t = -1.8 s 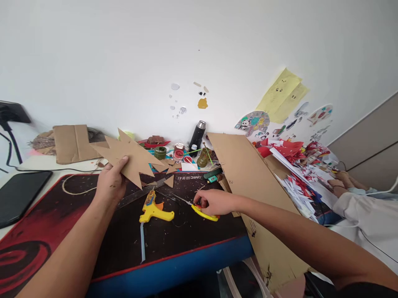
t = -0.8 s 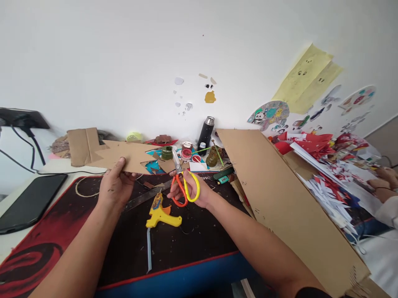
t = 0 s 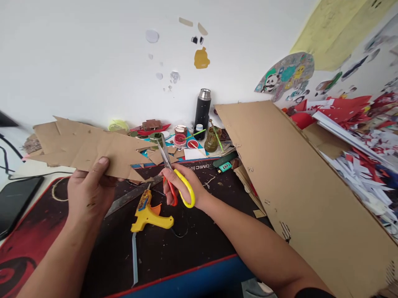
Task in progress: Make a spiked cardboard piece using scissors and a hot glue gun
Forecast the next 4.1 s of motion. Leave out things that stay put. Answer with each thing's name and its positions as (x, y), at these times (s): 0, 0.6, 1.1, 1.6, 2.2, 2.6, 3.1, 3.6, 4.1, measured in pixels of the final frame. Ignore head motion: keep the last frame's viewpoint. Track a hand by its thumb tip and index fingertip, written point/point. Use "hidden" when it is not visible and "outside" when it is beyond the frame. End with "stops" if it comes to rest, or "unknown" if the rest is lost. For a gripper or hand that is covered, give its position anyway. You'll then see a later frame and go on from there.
spiked cardboard piece: (96, 150) (99, 150) (99, 150) (98, 149) (97, 149) (85, 150) (94, 151) (111, 152) (118, 152)
red and yellow scissors: (173, 175) (174, 178) (174, 178) (174, 177) (174, 178) (184, 180) (190, 198) (189, 202) (189, 202)
left hand: (112, 158)/(103, 154) (118, 158)/(108, 159) (118, 158)/(109, 157) (119, 158)/(109, 154) (117, 158)/(107, 155) (102, 157)/(95, 154) (106, 159)/(99, 155) (118, 162)/(112, 158) (125, 162)/(118, 158)
right hand: (162, 168)/(164, 177) (158, 173)/(165, 179) (157, 172)/(165, 180) (157, 173)/(165, 180) (159, 172)/(170, 181) (166, 178)/(174, 183) (192, 204)/(192, 195) (168, 152)/(168, 165) (168, 152)/(167, 165)

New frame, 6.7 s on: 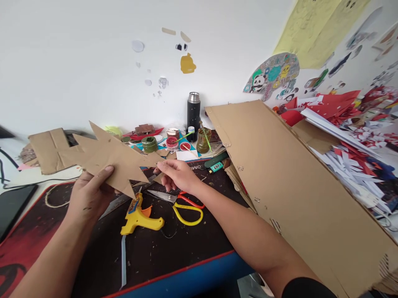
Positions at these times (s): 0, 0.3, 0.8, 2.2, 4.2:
spiked cardboard piece: (112, 157) (115, 159) (100, 156) (133, 166) (117, 159)
left hand: (116, 166)/(110, 164) (117, 165)/(111, 163) (103, 161)/(97, 162) (131, 173)/(135, 170) unknown
right hand: (155, 163)/(155, 173) (155, 168)/(156, 177) (155, 170)/(161, 181) (147, 175)/(155, 181) (153, 164)/(152, 175)

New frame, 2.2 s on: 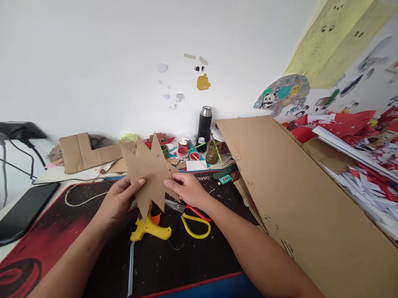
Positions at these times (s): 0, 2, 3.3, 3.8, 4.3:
spiked cardboard piece: (149, 172) (135, 165) (147, 161) (143, 166) (134, 165)
right hand: (161, 182)/(166, 189) (166, 171)/(164, 182) (172, 167)/(173, 175) (167, 170)/(169, 180) (164, 175)/(164, 185)

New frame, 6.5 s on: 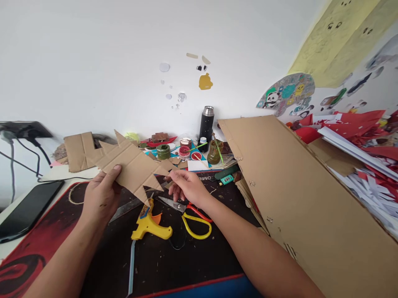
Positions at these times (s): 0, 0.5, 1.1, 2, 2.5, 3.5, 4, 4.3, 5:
spiked cardboard piece: (132, 165) (134, 167) (147, 180) (154, 181) (155, 180) (154, 182) (157, 183) (157, 182) (154, 192)
left hand: (123, 164)/(121, 164) (127, 164)/(125, 164) (142, 173)/(142, 173) (158, 184)/(155, 183) (160, 185)/(158, 179) (158, 181)/(156, 182) (161, 183)/(158, 182) (162, 184)/(159, 184) (160, 180)/(156, 184)
right hand: (168, 171)/(166, 182) (164, 180)/(164, 188) (159, 179)/(167, 189) (163, 184)/(168, 188) (164, 184)/(173, 187) (164, 182)/(168, 185) (164, 185)/(167, 187) (165, 185)/(170, 188) (162, 186)/(163, 188)

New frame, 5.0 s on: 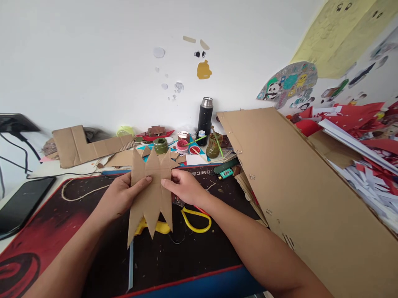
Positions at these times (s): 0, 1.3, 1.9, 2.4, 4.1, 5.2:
spiked cardboard piece: (151, 187) (154, 189) (155, 189) (156, 191) (158, 190) (160, 190)
left hand: (157, 175)/(153, 179) (161, 179)/(156, 175) (163, 180)/(158, 177) (161, 179)/(159, 178) (165, 180)/(160, 182) (166, 179)/(162, 179)
right hand: (159, 182)/(161, 183) (162, 179)/(164, 183) (163, 180)/(166, 183) (165, 175)/(165, 178) (166, 175)/(166, 178) (167, 171)/(165, 173)

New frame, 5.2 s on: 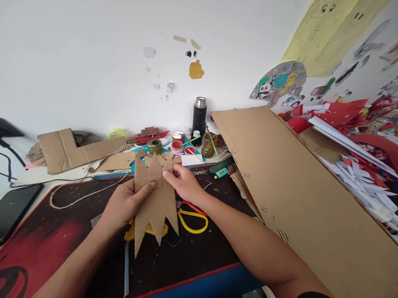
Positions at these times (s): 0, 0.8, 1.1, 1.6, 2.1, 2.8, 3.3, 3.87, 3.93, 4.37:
spiked cardboard piece: (155, 193) (151, 190) (152, 190) (150, 186) (152, 180) (151, 184) stops
left hand: (160, 181)/(157, 181) (154, 180)/(150, 177) (158, 181)/(152, 180) (150, 175)/(150, 176) (151, 174)/(150, 178) (152, 177)/(149, 179) stops

